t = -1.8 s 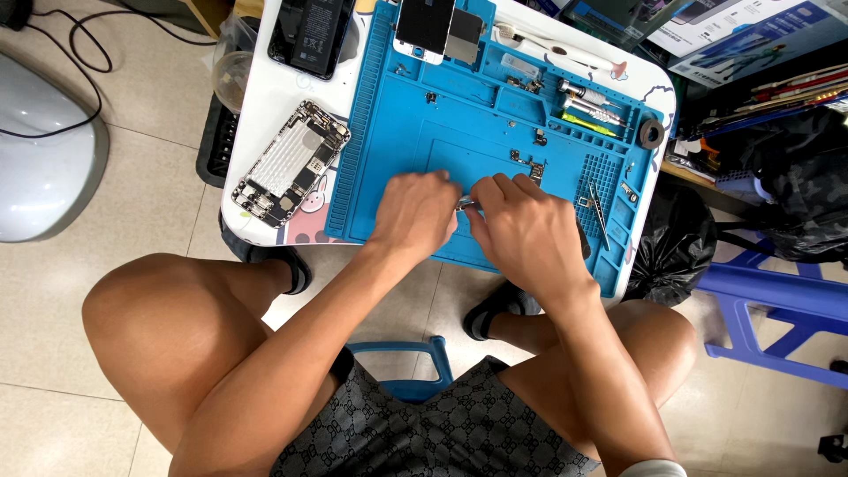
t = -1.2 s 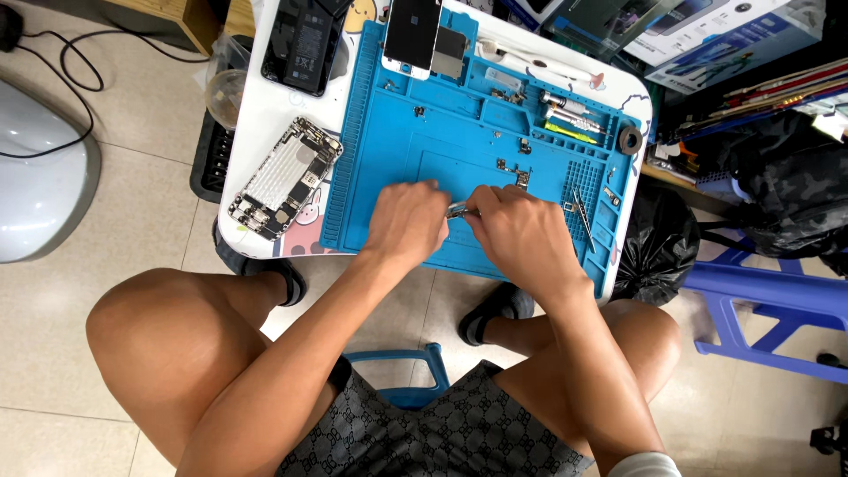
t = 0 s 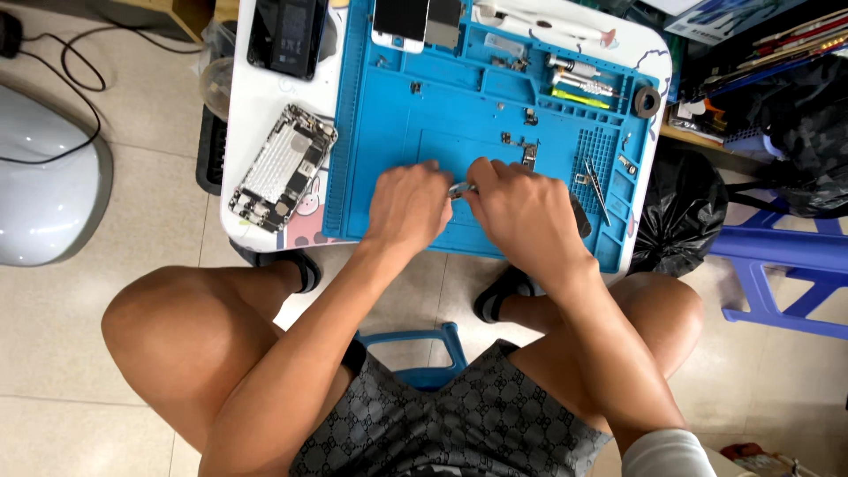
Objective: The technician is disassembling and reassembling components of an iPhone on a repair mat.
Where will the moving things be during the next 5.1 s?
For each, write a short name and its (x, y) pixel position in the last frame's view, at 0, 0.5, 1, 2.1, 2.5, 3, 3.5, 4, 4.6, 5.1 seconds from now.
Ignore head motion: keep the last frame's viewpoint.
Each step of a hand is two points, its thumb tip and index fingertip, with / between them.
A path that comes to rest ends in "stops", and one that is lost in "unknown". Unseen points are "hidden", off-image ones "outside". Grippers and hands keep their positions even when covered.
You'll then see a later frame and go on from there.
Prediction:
left hand: (440, 199)/(440, 201) (440, 200)/(439, 202) (441, 198)/(439, 204) (437, 196)/(435, 203) (437, 196)/(437, 202) (439, 198)/(436, 202) (439, 195)/(436, 201) (435, 194)/(434, 203) (439, 193)/(435, 202) (437, 192)/(444, 170)
right hand: (476, 188)/(488, 193) (482, 192)/(490, 198) (480, 190)/(490, 197) (481, 187)/(492, 199) (471, 189)/(482, 203) (479, 194)/(488, 200) (476, 185)/(488, 199) (477, 187)/(486, 200) (471, 190)/(477, 193) (469, 161)/(471, 162)

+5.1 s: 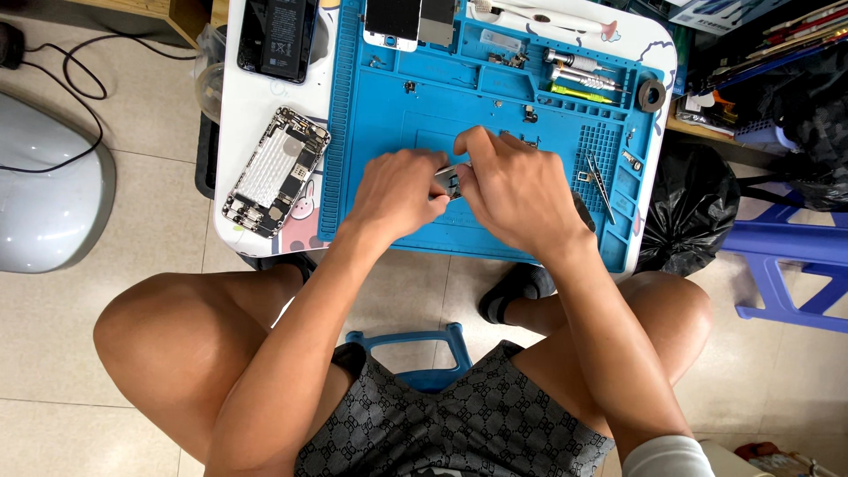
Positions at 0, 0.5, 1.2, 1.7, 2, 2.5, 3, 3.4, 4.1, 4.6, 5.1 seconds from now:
left hand: (435, 192)/(442, 169) (432, 189)/(442, 165) (432, 188)/(442, 166) (430, 189)/(442, 167) (433, 191)/(440, 176) (439, 194)/(444, 175) (434, 196)/(437, 194) (432, 194)/(440, 185) (432, 192)/(438, 193) stops
right hand: (465, 160)/(467, 162) (459, 161)/(462, 167) (457, 168)/(460, 167) (462, 160)/(469, 170) (465, 165)/(472, 175) (473, 183)/(481, 194) (487, 188)/(492, 212) (483, 185)/(487, 206) (473, 193)/(481, 205) (479, 189)/(487, 207) (474, 190)/(485, 196)

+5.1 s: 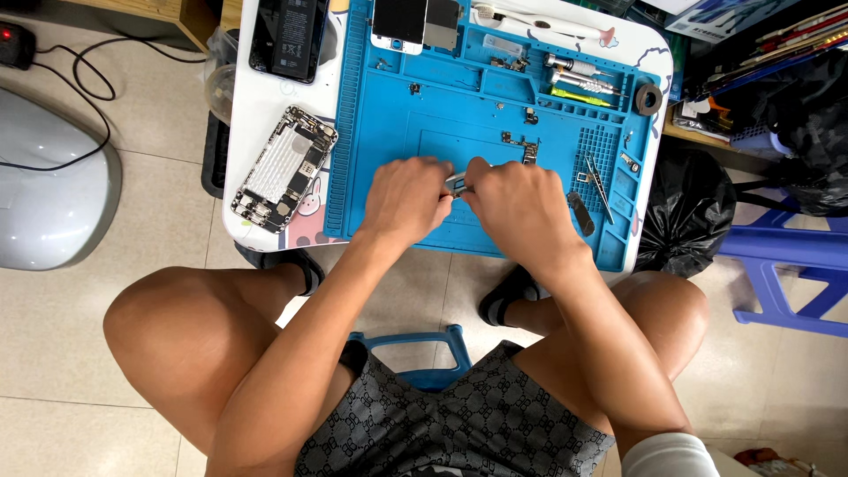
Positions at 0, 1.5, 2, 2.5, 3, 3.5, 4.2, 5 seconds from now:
small opened silver iPhone chassis: (453, 184) (463, 174) (458, 174) (464, 187) (464, 192) (467, 188) (468, 187) (474, 185)
teal precision screwdriver: hidden (505, 178) (533, 174) (548, 187) (550, 212) (560, 199) (536, 201) (534, 203)
left hand: (434, 189)/(440, 190) (447, 196)/(464, 156) (447, 198)/(463, 159) (443, 192)/(458, 181) (440, 193)/(447, 195) (463, 205)/(478, 166) (477, 204)/(483, 195) (475, 202)/(478, 203)
right hand: (477, 187)/(487, 193) (490, 179)/(496, 159) (513, 164)/(523, 159) (537, 180)/(542, 180) (541, 207)/(548, 205) (559, 192)/(561, 199) (530, 196)/(536, 201) (523, 200)/(531, 202)

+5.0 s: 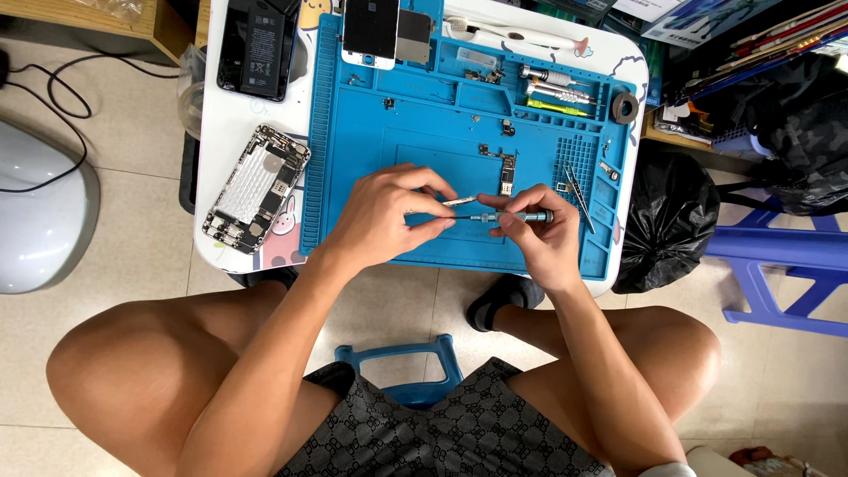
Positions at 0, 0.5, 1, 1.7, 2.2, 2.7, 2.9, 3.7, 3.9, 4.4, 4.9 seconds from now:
teal precision screwdriver: (510, 217) (509, 217) (509, 221) (502, 217) (488, 210) (471, 202) (471, 203) (461, 209) (458, 211) (464, 202) (464, 203)
left hand: (448, 220)/(451, 220) (447, 220)/(449, 222) (445, 220)/(448, 221) (444, 223)/(452, 218) (414, 213)/(435, 192) (416, 209)/(425, 204) stops
right hand: (498, 215)/(508, 217) (495, 215)/(505, 216) (495, 219)/(503, 213) (496, 217)/(499, 207) (479, 210)/(485, 202) (463, 205)/(467, 197) (462, 205)/(466, 197) (450, 213)/(460, 195) (448, 209)/(453, 204) (452, 204)/(461, 202) (451, 204)/(460, 202)

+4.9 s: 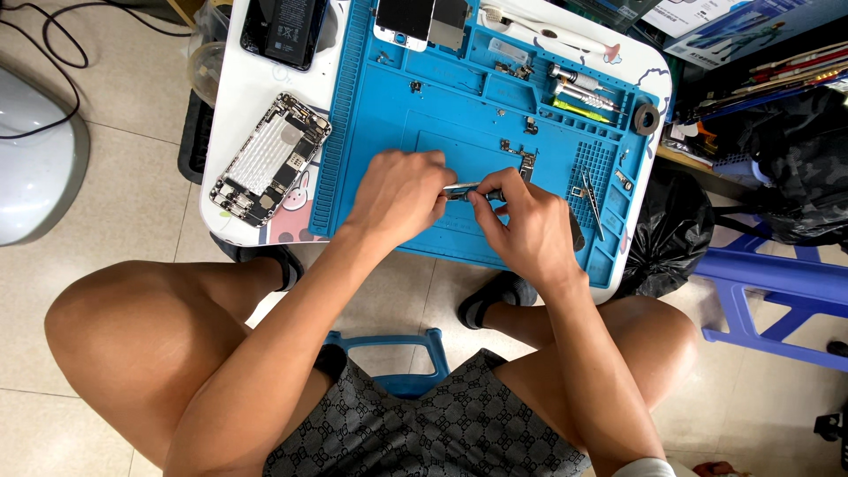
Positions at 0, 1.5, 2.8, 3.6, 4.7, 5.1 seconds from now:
small opened silver iPhone chassis: (453, 191) (471, 195) (477, 193) stops
teal precision screwdriver: (488, 195) (557, 193) (518, 193) (530, 210) (533, 204) (531, 200)
left hand: (435, 198)/(440, 196) (462, 211)/(478, 198) (470, 213)/(468, 217) (472, 206)/(468, 210) stops
right hand: (474, 195)/(484, 194) (562, 182)/(568, 180) (521, 185)/(527, 183) (522, 198)/(530, 201) (525, 194)/(531, 196) (527, 190)/(532, 192)

